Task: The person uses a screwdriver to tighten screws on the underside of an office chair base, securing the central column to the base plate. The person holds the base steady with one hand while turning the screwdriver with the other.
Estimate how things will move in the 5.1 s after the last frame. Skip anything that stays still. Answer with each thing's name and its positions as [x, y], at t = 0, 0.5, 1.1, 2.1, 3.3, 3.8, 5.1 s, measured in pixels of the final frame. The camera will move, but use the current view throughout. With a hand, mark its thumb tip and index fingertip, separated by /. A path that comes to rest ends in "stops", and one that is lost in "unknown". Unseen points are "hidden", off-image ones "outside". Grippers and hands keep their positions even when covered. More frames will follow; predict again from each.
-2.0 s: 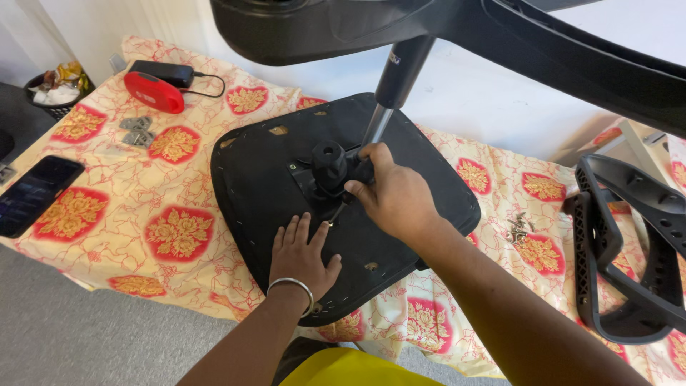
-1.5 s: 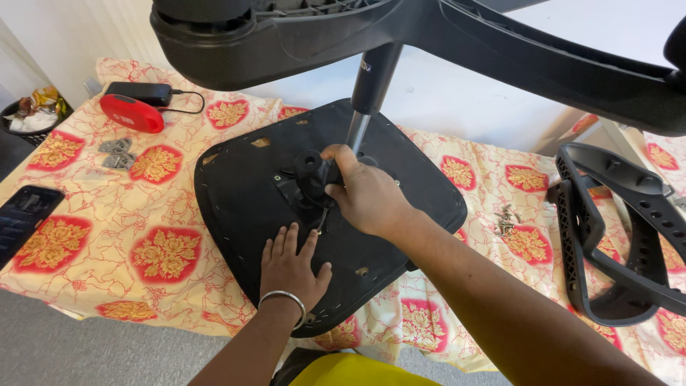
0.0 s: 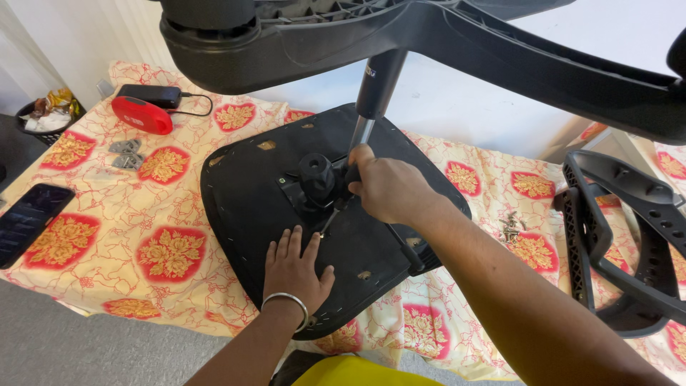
black-handled screwdriver: [342, 200] [340, 198] [343, 204] [342, 197] [339, 196] [331, 200] [320, 197]
left hand: [329, 267]/[314, 232] [329, 266]/[314, 231] [332, 266]/[314, 233] [349, 275]/[320, 235] [342, 278]/[315, 232] [343, 268]/[315, 230] [342, 266]/[313, 231]
right hand: [353, 188]/[360, 162] [348, 189]/[358, 164] [350, 196]/[372, 176] [342, 186]/[348, 145] [344, 178]/[354, 146] [333, 188]/[336, 155] [324, 181]/[317, 145]

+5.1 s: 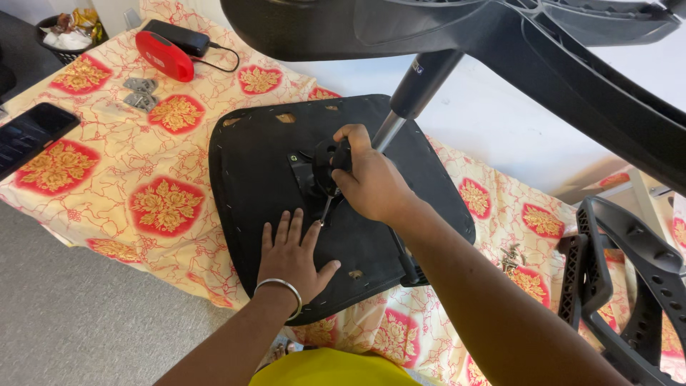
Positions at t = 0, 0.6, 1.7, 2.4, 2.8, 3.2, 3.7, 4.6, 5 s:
black-handled screwdriver: [333, 190] [336, 190] [340, 193] [346, 196] [345, 194] [342, 194] [345, 193] [346, 195] [350, 199]
right hand: [341, 175]/[344, 136] [341, 182]/[347, 135] [343, 181]/[352, 146] [351, 187]/[346, 140] [349, 189]/[346, 146] [347, 186]/[349, 149] [353, 179]/[348, 146] [362, 172]/[363, 148] [375, 178]/[361, 154]

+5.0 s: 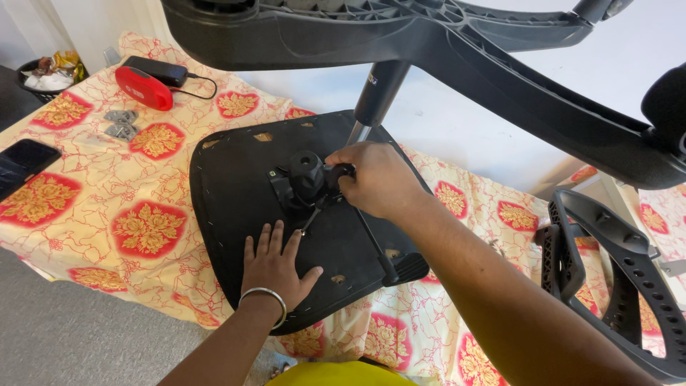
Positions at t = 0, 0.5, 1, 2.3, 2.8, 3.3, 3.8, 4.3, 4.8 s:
left hand: [318, 269]/[295, 230] [318, 269]/[295, 229] [309, 235]/[298, 226] stops
right hand: [343, 179]/[330, 159] [328, 184]/[333, 163] [344, 188]/[328, 163] [330, 180]/[333, 157] [327, 179]/[332, 155] [334, 178]/[322, 149] [327, 182]/[313, 155] [316, 193]/[322, 168] [331, 195]/[333, 163]

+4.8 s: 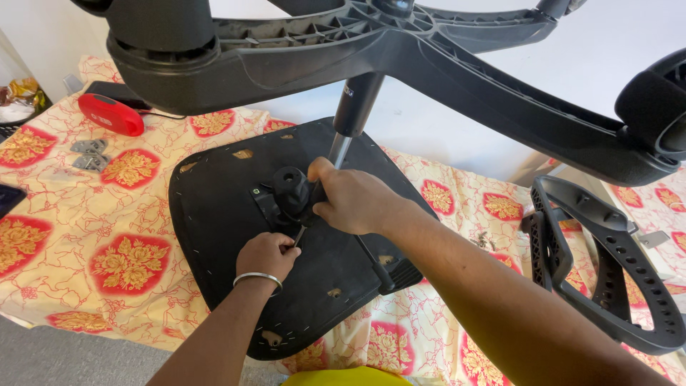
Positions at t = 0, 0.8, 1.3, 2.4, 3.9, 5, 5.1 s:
right hand: [320, 211]/[319, 178] [322, 206]/[321, 167] [319, 206]/[323, 177] [337, 203]/[352, 179] [336, 213]/[333, 180] [321, 211]/[343, 185] [329, 221]/[332, 186]

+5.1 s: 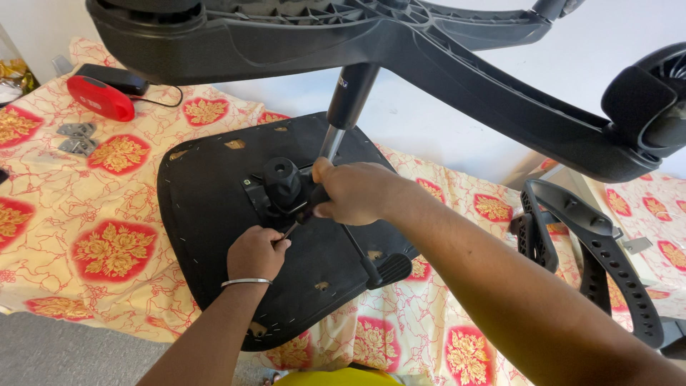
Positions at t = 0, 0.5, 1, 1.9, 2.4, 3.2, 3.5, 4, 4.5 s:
black-handled screwdriver: [307, 211] [306, 216] [297, 214] [294, 213] [291, 208] [293, 205] [286, 212] [296, 204] [292, 210]
right hand: [319, 214]/[324, 180] [312, 212]/[333, 188] [294, 204]/[326, 180] [285, 204]/[335, 204] [280, 199]/[292, 173] [299, 207]/[284, 173] [287, 207]/[294, 178] [302, 209]/[291, 180] [289, 199]/[318, 180]

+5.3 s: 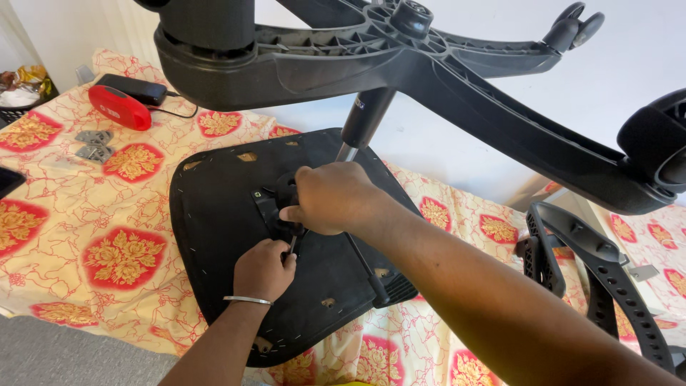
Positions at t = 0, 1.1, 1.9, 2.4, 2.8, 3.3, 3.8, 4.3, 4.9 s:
right hand: [282, 218]/[316, 192] [305, 222]/[332, 200] [301, 214]/[311, 189] [308, 216]/[317, 193] [297, 221]/[283, 192] [306, 218]/[296, 186] [309, 210]/[306, 181] [308, 214]/[324, 188] [284, 219]/[314, 196]

